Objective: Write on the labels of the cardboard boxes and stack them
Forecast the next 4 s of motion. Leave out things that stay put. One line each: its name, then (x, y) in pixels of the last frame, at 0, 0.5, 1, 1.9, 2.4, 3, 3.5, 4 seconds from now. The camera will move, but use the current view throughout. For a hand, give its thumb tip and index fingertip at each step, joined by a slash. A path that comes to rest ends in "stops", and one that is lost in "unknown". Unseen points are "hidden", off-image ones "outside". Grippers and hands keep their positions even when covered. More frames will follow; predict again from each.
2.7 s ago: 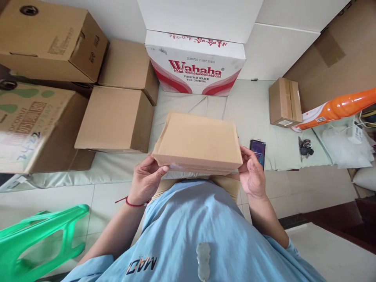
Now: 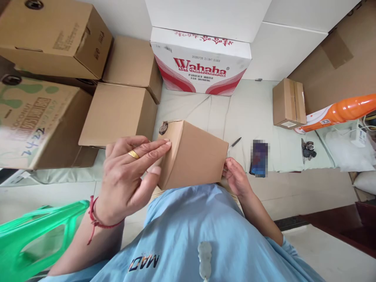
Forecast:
wide taped cardboard box: (193, 154) (207, 151) (218, 153) (215, 151) stops
black pen with clear barrel: (235, 143) (235, 143) (235, 142) (236, 133) (234, 122) (226, 125) (233, 122) (231, 122)
left hand: (161, 164)/(175, 145) (203, 184)/(217, 165) (221, 184)/(229, 170) (219, 183)/(228, 170) (220, 183)/(221, 158) stops
right hand: (230, 160)/(224, 165) (227, 152)/(224, 151) unknown

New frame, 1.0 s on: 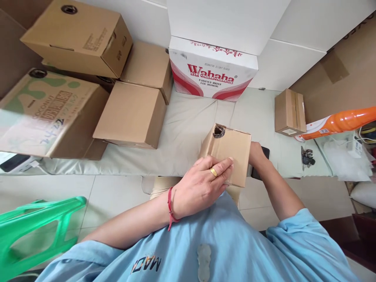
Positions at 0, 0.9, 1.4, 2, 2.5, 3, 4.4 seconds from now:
black pen with clear barrel: (242, 144) (256, 130) (249, 122) (240, 124) (249, 123) (246, 123) hidden
left hand: (227, 181)/(236, 169) (226, 181)/(235, 168) (227, 180)/(230, 156) (228, 180)/(228, 155) (228, 180)/(227, 156) (228, 180)/(228, 156) (240, 179)/(248, 159)

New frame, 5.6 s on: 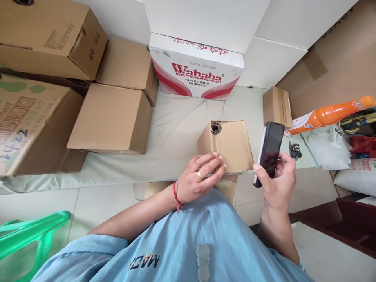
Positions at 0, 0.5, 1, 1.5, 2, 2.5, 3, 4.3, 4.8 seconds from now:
wide taped cardboard box: (227, 146) (205, 139) (207, 139) (227, 144) (223, 145) (228, 135) (220, 143) hidden (7, 108)
black smartphone: (269, 154) (235, 153) (239, 154) (257, 156) (254, 157) stops
left hand: (216, 174)/(227, 169) (216, 176)/(220, 176) (216, 176)/(226, 172) (215, 176)/(226, 169) (192, 154)/(196, 137) (204, 154)/(201, 142) (204, 161)/(198, 136) unknown
right hand: (252, 166)/(272, 154) (221, 172)/(249, 151) (224, 174)/(257, 152) (247, 162)/(261, 159) (244, 162)/(253, 153) (236, 159)/(234, 153) (239, 154)/(230, 149) (230, 164)/(221, 165) (231, 163)/(222, 163)

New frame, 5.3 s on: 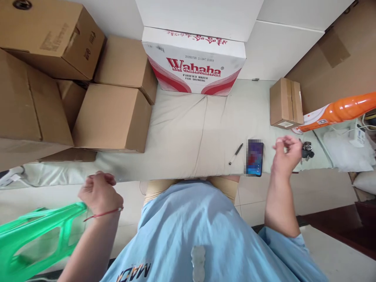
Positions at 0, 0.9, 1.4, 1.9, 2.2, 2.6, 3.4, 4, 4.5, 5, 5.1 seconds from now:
narrow taped cardboard box: (286, 103) (285, 101) (260, 118) (198, 157) (192, 157) (200, 155) (195, 157) (197, 156) (200, 152) (205, 150) (205, 150)
right hand: (275, 139)/(282, 136) (273, 119)/(296, 115) (275, 151)/(273, 142) (233, 158)/(226, 158) (227, 160)/(222, 159) (241, 155)/(236, 153) (241, 153)/(232, 146) (234, 165)/(242, 146) (240, 162)/(240, 151) (253, 160)/(238, 153) (247, 160)/(236, 153)

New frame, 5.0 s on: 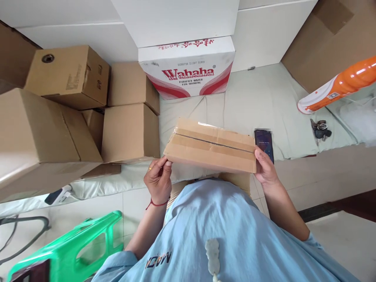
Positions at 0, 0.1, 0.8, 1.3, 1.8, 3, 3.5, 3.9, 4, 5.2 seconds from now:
narrow taped cardboard box: (210, 146) (210, 146) (206, 149) (203, 146) (195, 152) (206, 136) (203, 137) stops
black pen with clear barrel: (235, 145) (235, 145) (235, 145) (235, 145) (235, 145) (242, 119) (196, 109) (199, 108) (199, 108) (201, 111)
right hand: (259, 148)/(244, 144) (253, 149)/(242, 145) (245, 154)/(245, 139) (236, 163)/(245, 137) (228, 183)/(222, 167) (238, 123)/(243, 122) (194, 107)/(198, 108) (203, 110)/(203, 112) (203, 110)/(202, 112) (206, 111)/(205, 115)

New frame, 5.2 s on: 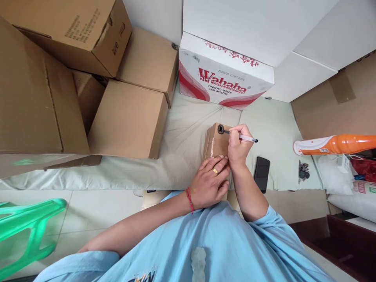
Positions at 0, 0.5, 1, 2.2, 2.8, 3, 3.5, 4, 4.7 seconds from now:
narrow taped cardboard box: (217, 151) (217, 152) (217, 151) (216, 151) (216, 152) (216, 151) (219, 152) (220, 152) (222, 160)
black pen with clear barrel: (241, 136) (238, 134) (240, 134) (239, 138) (239, 139) (240, 139) (248, 156) (241, 172) (241, 172)
left hand: (227, 181)/(233, 166) (227, 181)/(232, 166) (228, 180)/(232, 167) (228, 180)/(233, 167) (227, 180)/(233, 167) (228, 180)/(233, 167) (227, 180)/(232, 167) (226, 178)/(230, 166) (226, 201)/(231, 176)
right hand: (232, 130)/(230, 134) (230, 127)/(228, 130) (233, 129)/(231, 131) (230, 132)/(227, 134) (231, 132)/(229, 137) (234, 132)/(231, 137) (244, 152)/(244, 146) (257, 173)/(270, 168) (252, 178)/(266, 178)

